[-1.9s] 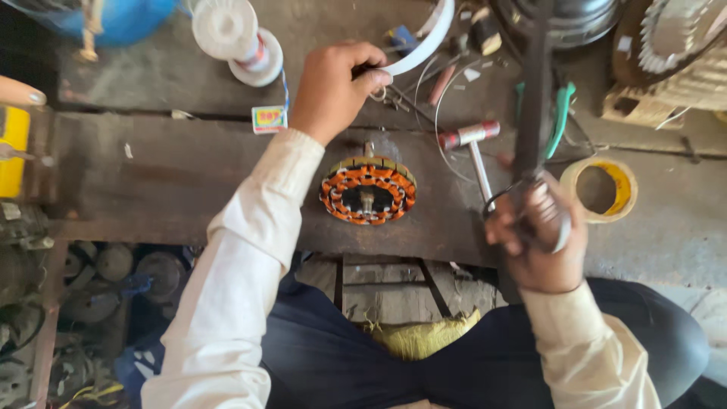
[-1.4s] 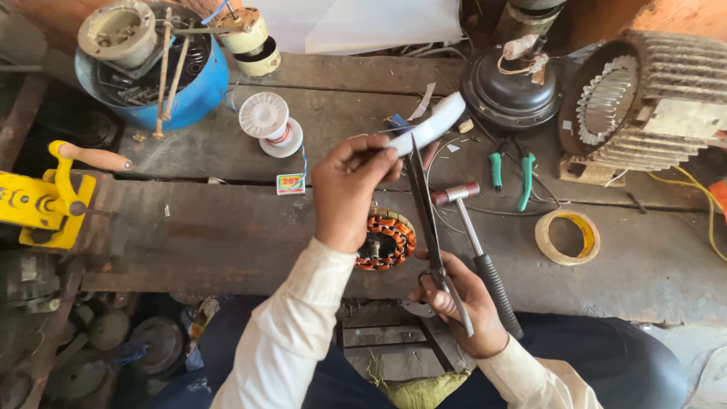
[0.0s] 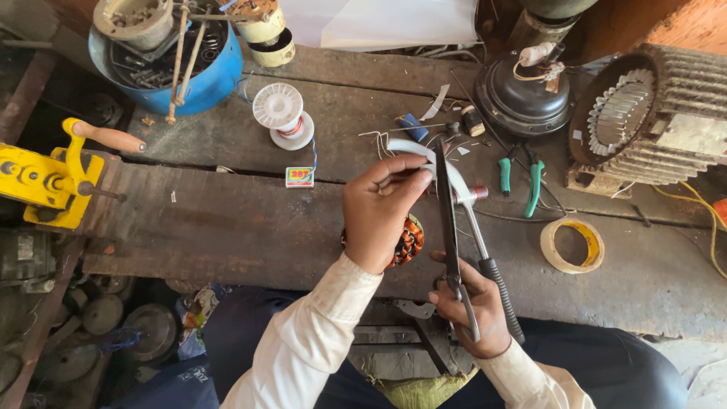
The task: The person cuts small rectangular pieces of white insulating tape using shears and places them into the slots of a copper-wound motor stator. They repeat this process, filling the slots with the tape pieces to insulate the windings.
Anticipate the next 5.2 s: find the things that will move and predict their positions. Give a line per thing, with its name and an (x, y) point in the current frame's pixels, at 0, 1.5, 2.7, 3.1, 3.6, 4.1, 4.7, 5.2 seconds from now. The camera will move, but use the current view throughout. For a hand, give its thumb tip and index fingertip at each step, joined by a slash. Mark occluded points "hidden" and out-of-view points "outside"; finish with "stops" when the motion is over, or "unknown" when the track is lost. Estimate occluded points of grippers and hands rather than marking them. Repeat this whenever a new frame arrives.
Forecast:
large metal shears: (451, 256) (460, 251) (444, 258) (465, 260) (504, 214) (500, 209) stops
small white insulating tape piece: (429, 167) (423, 175) (417, 173) (418, 174) (358, 182) (457, 265) (455, 266) (439, 277)
left hand: (425, 176)/(424, 159) (415, 177)/(418, 162) (415, 180)/(413, 165) (415, 182)/(413, 168) (362, 186)/(363, 170) (452, 265)/(449, 258) (447, 269)/(448, 262) (433, 270)/(427, 271)
right hand: (432, 302)/(431, 256) (442, 303)/(439, 253) (431, 306)/(427, 259) (445, 284)/(453, 242) (498, 237)/(518, 220) (459, 274)/(461, 260) (460, 275)/(466, 266) (447, 284)/(450, 277)

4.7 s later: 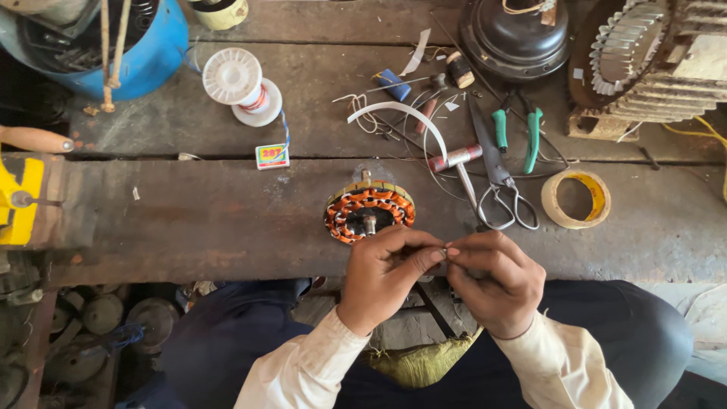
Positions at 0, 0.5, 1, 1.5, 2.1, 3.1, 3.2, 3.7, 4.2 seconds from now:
small white insulating tape piece: (445, 250) (429, 263) (469, 261) (442, 262) (439, 267) (458, 233) (440, 248) (428, 246) (428, 253)
copper-wound motor stator: (369, 212) (369, 212) (369, 212) (369, 212) (369, 212) (391, 228) (402, 233) (413, 242) (411, 244)
left hand: (437, 254)/(438, 246) (421, 258)/(414, 260) (439, 266)/(431, 245) (434, 263)/(438, 255) (428, 263)/(423, 263) (393, 237)/(386, 208) (402, 245)/(398, 215) (412, 255)/(407, 222) (415, 255)/(407, 229)
right hand: (452, 259)/(457, 251) (439, 268)/(441, 261) (470, 266)/(474, 253) (451, 269)/(449, 259) (448, 270)/(450, 262) (463, 234)/(471, 231) (450, 255)/(452, 247) (436, 256)/(433, 246) (438, 261)/(435, 250)

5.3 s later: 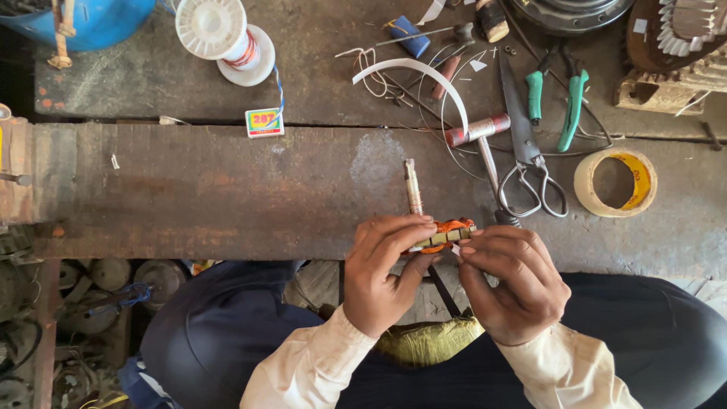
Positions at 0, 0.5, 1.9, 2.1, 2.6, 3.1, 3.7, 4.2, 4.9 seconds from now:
small white insulating tape piece: (457, 250) (457, 249) (454, 236) (447, 230) (440, 233) (439, 235) (441, 237) (440, 238) (456, 236)
copper-wound motor stator: (429, 239) (433, 241) (432, 227) (431, 226) (426, 224) (425, 226) (426, 229) (427, 229) (433, 218)
left hand: (433, 253)/(429, 230) (430, 255)/(436, 251) (434, 245)/(436, 234) (443, 247)/(424, 215) (436, 238)/(421, 216) (438, 238)/(421, 218) (438, 241)/(422, 219) (437, 238)/(423, 220) (432, 227)/(438, 202)
right hand: (462, 253)/(470, 249) (464, 257)/(465, 249) (459, 241)/(467, 227) (458, 241)/(463, 206) (448, 246)/(457, 221) (447, 242)/(453, 223) (442, 243)/(452, 222) (442, 240)/(452, 221) (457, 228)/(459, 215)

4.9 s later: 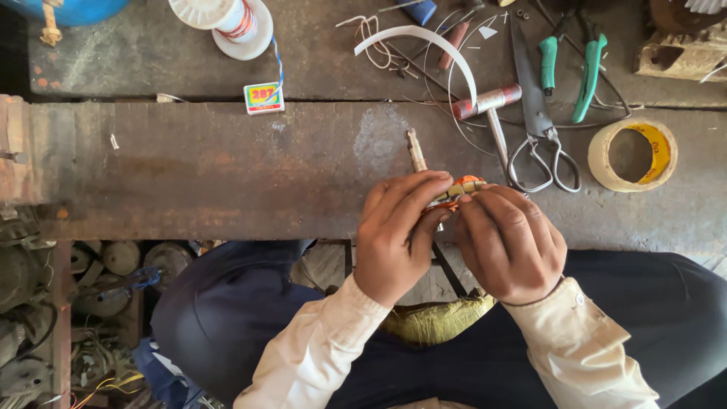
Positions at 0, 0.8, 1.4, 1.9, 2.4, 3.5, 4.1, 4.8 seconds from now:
small white insulating tape piece: (465, 215) (485, 212) (436, 233) hidden hidden hidden hidden (448, 206)
copper-wound motor stator: (441, 197) (441, 192) (405, 187) (396, 183) (397, 184) (402, 191) (400, 187) (397, 182)
left hand: (439, 206)/(446, 179) (440, 202)/(437, 175) (417, 207)/(405, 159) (399, 201)/(396, 151) (411, 196)/(411, 158) (414, 203)/(421, 167) (420, 200)/(425, 162) (403, 195)/(385, 187)
right hand: (466, 207)/(469, 193) (500, 209)/(502, 210) (448, 238)/(452, 225) (434, 205)/(425, 181) (435, 199)/(428, 182) (441, 207)/(433, 192) (438, 202)/(430, 187) (442, 202)/(434, 170)

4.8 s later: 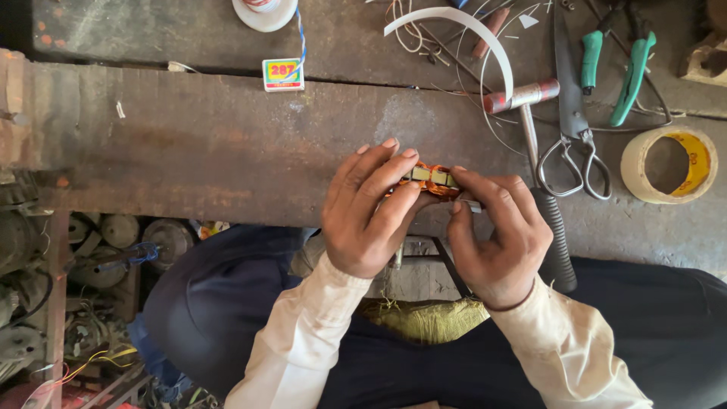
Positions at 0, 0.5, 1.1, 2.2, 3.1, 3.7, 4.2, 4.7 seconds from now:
small white insulating tape piece: (474, 207) (472, 209) (472, 212) (460, 213) (464, 212) (461, 204) hidden hidden
copper-wound motor stator: (423, 178) (423, 176) (421, 177) (414, 178) (415, 179) (413, 177) (410, 190) (401, 186)
left hand: (427, 192)/(412, 183) (421, 186)/(408, 170) (427, 194)/(405, 182) (407, 187)/(397, 179) (412, 190)/(397, 183) (408, 186)/(395, 180) (405, 199)/(380, 190) (397, 207)/(389, 156)
right hand: (467, 202)/(463, 168) (462, 204)/(461, 169) (463, 205)/(461, 173) (454, 211)/(450, 176) (456, 210)/(450, 175) (456, 202)/(451, 170) (513, 195)/(494, 191) (399, 207)/(410, 164)

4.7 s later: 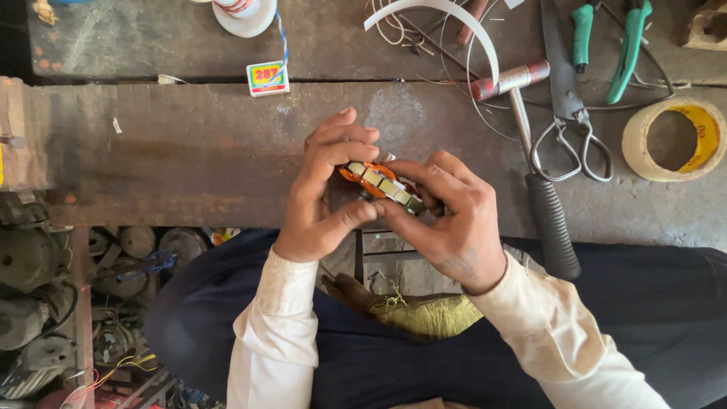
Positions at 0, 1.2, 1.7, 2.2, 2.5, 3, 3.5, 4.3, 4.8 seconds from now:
large metal shears: (568, 106) (568, 106) (568, 106) (568, 106) (568, 106) (568, 106) (565, 74) (674, 96) (508, 266)
small white insulating tape piece: hidden hidden hidden hidden (490, 163) (473, 153) (459, 146) stops
copper-wound motor stator: (383, 185) (388, 187) (388, 186) (399, 185) (384, 173) (386, 175) (386, 175) (382, 178) (375, 162)
left hand: (379, 206)/(368, 156) (374, 200)/(384, 147) (373, 192)/(390, 165) (389, 203)/(393, 163) (369, 180)/(368, 150) (374, 192)/(383, 156) (379, 194)/(383, 159) (384, 198)/(375, 157) (378, 159)/(359, 124)
right hand: (384, 205)/(391, 163) (387, 208)/(401, 176) (392, 207)/(402, 175) (397, 205)/(406, 167) (462, 163)/(460, 128) (445, 169)/(439, 144) (543, 116)/(544, 83) (676, 88)/(687, 19) (536, 333)/(525, 222)

